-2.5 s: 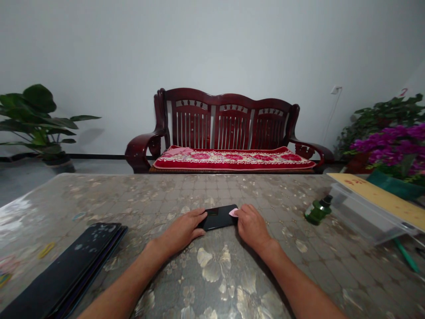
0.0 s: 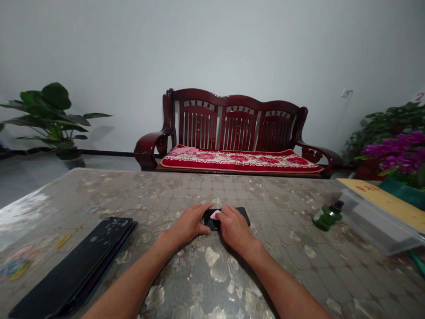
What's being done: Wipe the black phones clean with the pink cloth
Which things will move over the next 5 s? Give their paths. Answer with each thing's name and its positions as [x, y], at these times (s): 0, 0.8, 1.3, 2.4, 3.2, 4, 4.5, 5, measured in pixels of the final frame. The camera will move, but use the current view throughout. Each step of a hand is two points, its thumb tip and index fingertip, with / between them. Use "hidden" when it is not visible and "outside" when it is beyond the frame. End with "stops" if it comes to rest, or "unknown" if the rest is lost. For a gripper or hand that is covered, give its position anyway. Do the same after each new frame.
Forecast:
small pink cloth: [215, 215] [214, 214] [222, 220] [225, 219] [238, 213] [226, 219] [225, 220] [222, 224]
left hand: [209, 232]/[214, 205] [213, 235]/[217, 205] [212, 235]/[216, 205] [211, 233]/[215, 206] [211, 233]/[215, 211] [211, 235]/[216, 217] stops
right hand: [223, 218]/[215, 217] [222, 218]/[215, 218] [228, 226]/[220, 224] [233, 224]/[224, 222] [243, 216]/[237, 216] [232, 222]/[225, 222] [232, 223]/[224, 223] [228, 227]/[220, 228]

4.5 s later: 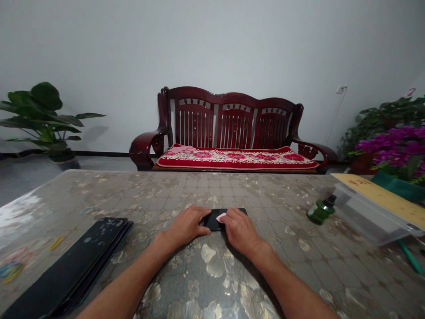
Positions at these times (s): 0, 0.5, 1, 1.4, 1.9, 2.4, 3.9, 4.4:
black smartphone with dark blue back: [224, 220] [225, 219] [226, 219] [224, 219] [224, 213] [221, 210] [221, 209] [222, 213]
small pink cloth: [221, 217] [217, 221] [215, 224] [231, 214] [242, 204] [229, 202] [250, 198] [241, 198]
left hand: [207, 232]/[212, 215] [208, 232]/[213, 215] [209, 233]/[213, 217] [210, 230]/[213, 217] [211, 218]/[211, 216] [211, 211]/[209, 211] [207, 208]/[209, 213] [209, 231]/[211, 214]
right hand: [227, 220]/[220, 220] [224, 224]/[216, 225] [223, 227]/[215, 227] [234, 216]/[229, 219] [248, 205]/[241, 206] [234, 207]/[226, 205] [251, 196]/[245, 198] [239, 196]/[235, 197]

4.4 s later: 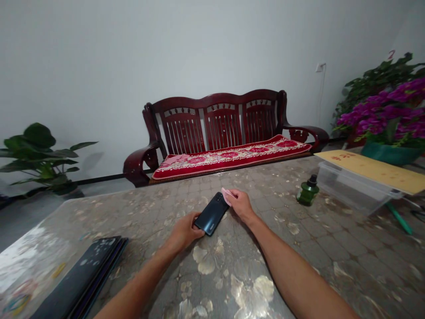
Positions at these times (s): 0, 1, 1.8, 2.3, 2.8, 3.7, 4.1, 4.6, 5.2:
black smartphone with dark blue back: [212, 214] [221, 222] stops
small pink cloth: [228, 196] [224, 199] [220, 209] [218, 211] [216, 202] [219, 210] [221, 209] [221, 206] [220, 217]
left hand: [201, 233]/[203, 216] [216, 245]/[219, 231] [223, 251]/[223, 237] [223, 249]/[223, 236] [224, 250]/[222, 236] [224, 247]/[223, 236] stops
right hand: [225, 194]/[222, 195] [227, 199]/[222, 201] [226, 210]/[219, 213] [225, 211]/[217, 215] [220, 202]/[214, 206] [224, 209]/[217, 213] [227, 209]/[219, 213] [227, 207]/[220, 211] [227, 218]/[220, 224]

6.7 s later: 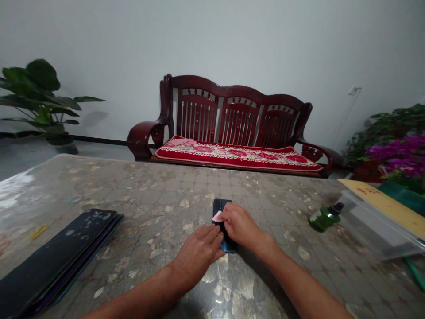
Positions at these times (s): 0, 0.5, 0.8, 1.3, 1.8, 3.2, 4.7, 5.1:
small pink cloth: [218, 217] [225, 211] [225, 221] [226, 222] [228, 219] [235, 215] [227, 220] [230, 221]
left hand: [224, 251]/[223, 239] [225, 249]/[221, 242] [224, 249]/[221, 243] [224, 250]/[221, 243] [200, 214]/[228, 204] [202, 243]/[202, 222] [204, 242]/[208, 222] [204, 243]/[208, 222]
right hand: [225, 218]/[214, 221] [231, 216]/[220, 219] [233, 224]/[224, 229] [236, 225]/[224, 228] [237, 224]/[226, 226] [241, 219]/[230, 219] [232, 225]/[223, 223] [235, 228]/[225, 226]

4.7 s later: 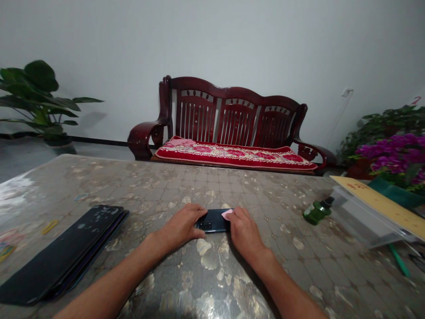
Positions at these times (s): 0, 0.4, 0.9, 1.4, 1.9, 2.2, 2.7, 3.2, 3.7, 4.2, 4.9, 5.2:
black smartphone with dark blue back: [218, 221] [218, 221] [219, 220] [221, 219] [221, 219] [221, 219] [220, 219] [220, 219] [220, 219] [220, 219] [222, 216] [222, 212]
small pink cloth: [227, 214] [230, 216] [229, 218] [233, 218] [236, 214] [234, 208] [236, 211] [234, 211] [229, 208] [226, 216] [240, 209] [233, 209]
left hand: [205, 235]/[209, 217] [206, 236]/[209, 217] [205, 237]/[209, 217] [205, 236]/[209, 218] [205, 235]/[209, 218] [206, 235]/[209, 219] [205, 235]/[209, 219] [205, 235]/[209, 218] [206, 235]/[208, 220] [205, 234]/[209, 219] [207, 229]/[210, 217] [210, 220]/[207, 217]
right hand: [232, 219]/[223, 218] [235, 222]/[225, 220] [234, 225]/[224, 223] [239, 224]/[229, 221] [243, 221]/[232, 217] [241, 213]/[231, 211] [244, 218]/[233, 213] [241, 216]/[230, 214] [234, 212]/[226, 211] [231, 221]/[222, 219] [246, 214]/[236, 211] [240, 217]/[229, 212]

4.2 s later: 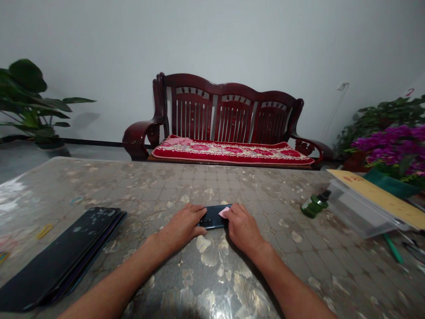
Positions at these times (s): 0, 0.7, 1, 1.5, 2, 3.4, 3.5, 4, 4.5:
small pink cloth: [224, 213] [238, 206] [232, 206] [239, 201] [240, 203] [211, 204] [202, 206] [230, 204] [226, 211]
left hand: [205, 231]/[207, 217] [206, 226]/[209, 214] [208, 217]/[206, 215] [208, 218]/[206, 215] [205, 227]/[208, 213] [208, 228]/[211, 221] stops
right hand: [230, 217]/[221, 216] [245, 210]/[235, 208] [239, 213]/[227, 209] [246, 206]/[236, 201] [246, 207]/[237, 205] [215, 204]/[211, 208] [209, 205]/[205, 210] [234, 208]/[226, 209] [232, 215]/[223, 215]

